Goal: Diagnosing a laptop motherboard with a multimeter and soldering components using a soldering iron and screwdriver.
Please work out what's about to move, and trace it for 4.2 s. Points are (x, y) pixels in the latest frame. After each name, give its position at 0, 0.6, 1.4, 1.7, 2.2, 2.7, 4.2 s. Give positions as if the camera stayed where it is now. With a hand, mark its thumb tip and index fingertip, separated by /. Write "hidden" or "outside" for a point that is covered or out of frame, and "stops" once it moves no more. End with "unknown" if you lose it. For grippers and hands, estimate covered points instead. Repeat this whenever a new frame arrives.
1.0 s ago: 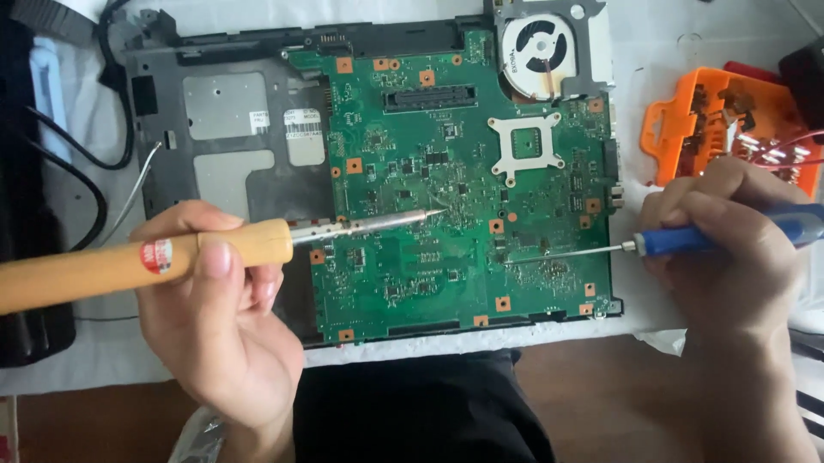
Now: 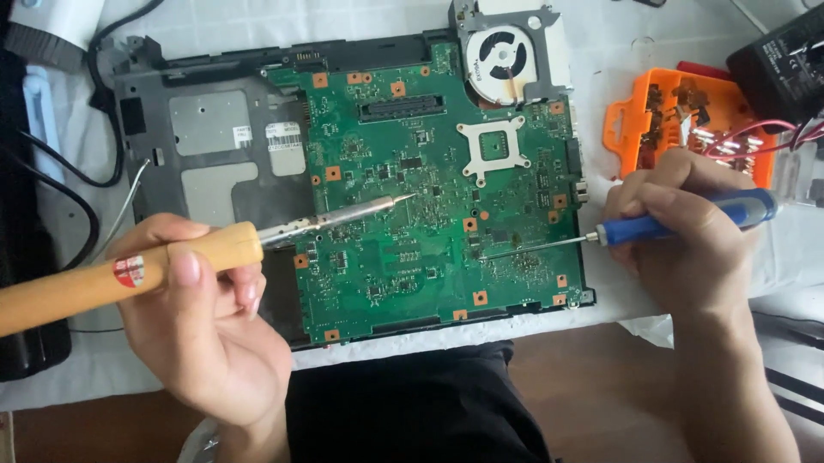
soldering iron with wooden handle: (196, 258) (183, 255) (153, 260) (159, 260) (209, 283) (256, 269) (262, 267)
blue-handled screwdriver: (628, 230) (629, 229) (633, 231) (632, 227) (648, 217) (637, 230) (636, 227)
left hand: (187, 256)/(195, 245) (174, 258)/(185, 242) (113, 281)/(133, 250) (113, 282)/(135, 252) (195, 297)/(205, 272) (276, 271)/(282, 260) (279, 272)/(287, 258)
right hand: (647, 193)/(644, 225) (649, 195)/(648, 226) (652, 194)/(651, 227) (653, 193)/(648, 221) (675, 183)/(675, 209) (662, 193)/(657, 223) (657, 189)/(653, 220)

